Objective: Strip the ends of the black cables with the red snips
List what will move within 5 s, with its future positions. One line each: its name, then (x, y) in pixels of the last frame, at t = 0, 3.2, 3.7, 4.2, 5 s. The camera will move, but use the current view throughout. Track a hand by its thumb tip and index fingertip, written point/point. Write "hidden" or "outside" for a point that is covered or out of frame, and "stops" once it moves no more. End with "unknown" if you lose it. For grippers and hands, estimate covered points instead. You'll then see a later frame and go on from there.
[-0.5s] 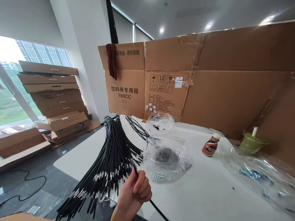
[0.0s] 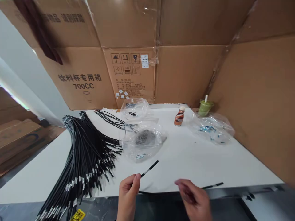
black cable: (150, 193) hidden (147, 163) (149, 159) (148, 160)
red snips: hidden (146, 167) (155, 147) (156, 141) (158, 147)

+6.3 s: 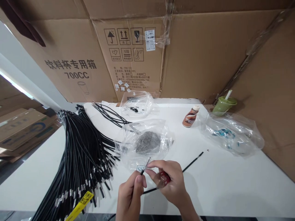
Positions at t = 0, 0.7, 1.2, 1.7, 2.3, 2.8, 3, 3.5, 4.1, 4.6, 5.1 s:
black cable: (151, 190) (152, 194) (147, 193) (155, 200) (168, 215) (169, 207) (166, 205) (173, 201) (155, 205) (188, 204) (191, 207)
red snips: (164, 179) (163, 178) (156, 168) (153, 170) (149, 175) (141, 171) (144, 167) (146, 177) (167, 186) outside (160, 220)
left hand: (139, 175)/(141, 193) (133, 177)/(137, 193) (133, 184)/(137, 202) (137, 189)/(137, 210) (138, 198)/(137, 217) (141, 201)/(133, 218) (137, 197)/(136, 214) (134, 204)/(139, 219) (131, 193)/(136, 214) (139, 189)/(144, 206) (143, 187)/(145, 205)
right hand: (147, 171)/(147, 169) (147, 178)/(141, 180) (144, 201)/(146, 184) (146, 196)/(134, 192) (152, 218)/(145, 205) (139, 210)/(138, 203) (138, 205)/(135, 196) (143, 218)/(143, 206) (141, 193)/(145, 184) (144, 196)/(143, 183) (147, 191)/(146, 181)

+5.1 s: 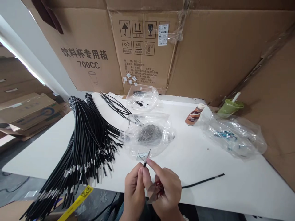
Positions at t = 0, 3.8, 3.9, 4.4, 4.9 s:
black cable: (185, 187) (183, 174) (183, 176) (183, 173) (186, 172)
red snips: (156, 192) (169, 178) (166, 179) (160, 180) (167, 170)
right hand: (147, 169)/(147, 160) (151, 176)/(153, 190) (147, 181)/(156, 193) (140, 189)/(161, 197) (152, 163)/(162, 182)

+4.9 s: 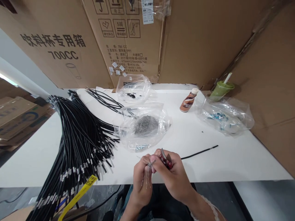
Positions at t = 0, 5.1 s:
red snips: (165, 160) (172, 170)
left hand: (147, 165)/(155, 171) (153, 184)/(154, 183)
right hand: (149, 156)/(161, 172) (154, 188)/(161, 193)

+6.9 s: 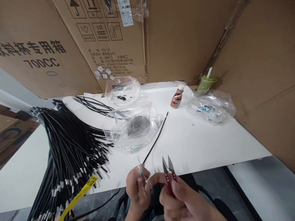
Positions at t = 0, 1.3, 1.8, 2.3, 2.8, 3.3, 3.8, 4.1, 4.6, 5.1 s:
black cable: hidden (161, 154) (164, 155) (164, 152) (161, 156) (160, 163) (156, 169) (154, 172) (130, 180) (130, 180)
red snips: (170, 175) (135, 123) (133, 123) (133, 119) (133, 116) (133, 118) stops
right hand: (169, 180)/(155, 192) (130, 127)/(141, 126) (129, 125)/(141, 123) (131, 121)/(143, 119) (130, 119)/(141, 117) (130, 122)/(142, 122) stops

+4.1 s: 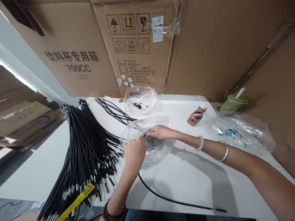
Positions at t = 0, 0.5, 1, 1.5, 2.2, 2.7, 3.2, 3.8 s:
black cable: (166, 200) (139, 200) (139, 201) (139, 201) (139, 202) (133, 195) (132, 198) (143, 195)
red snips: (148, 133) (149, 131) (149, 131) (149, 131) (152, 129) (148, 131) (148, 127) (157, 125)
left hand: (143, 139)/(144, 143) (143, 138)/(143, 141) (143, 138)/(143, 142) (142, 139)/(142, 143) (142, 140)/(142, 143) (140, 146)/(143, 139) (138, 144)/(143, 144) (149, 137)/(149, 147)
right hand: (146, 135)/(157, 137) (146, 134)/(156, 137) (145, 134)/(156, 136) (146, 134)/(157, 137) (149, 133)/(160, 136) (145, 136)/(154, 134) (145, 131)/(151, 129) (152, 129)/(167, 130)

